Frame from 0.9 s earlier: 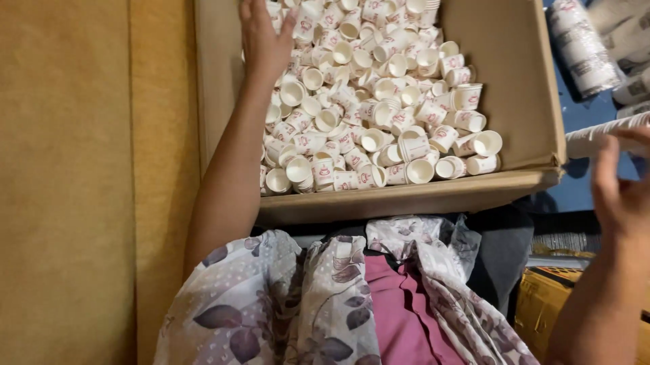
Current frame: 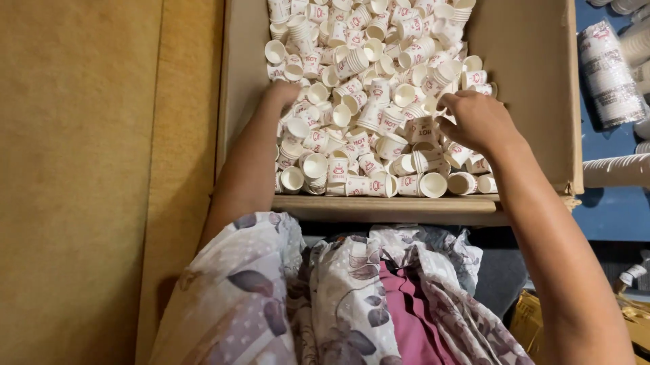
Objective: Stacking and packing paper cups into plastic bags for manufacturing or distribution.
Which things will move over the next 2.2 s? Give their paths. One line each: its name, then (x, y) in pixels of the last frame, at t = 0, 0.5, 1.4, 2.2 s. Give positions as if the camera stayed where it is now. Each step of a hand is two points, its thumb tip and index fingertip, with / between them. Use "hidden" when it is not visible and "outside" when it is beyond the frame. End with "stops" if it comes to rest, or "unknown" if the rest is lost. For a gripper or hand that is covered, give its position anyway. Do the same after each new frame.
left hand: (307, 81)/(296, 89) (335, 56)/(324, 55) (349, 83)/(336, 72) (326, 53)/(322, 42)

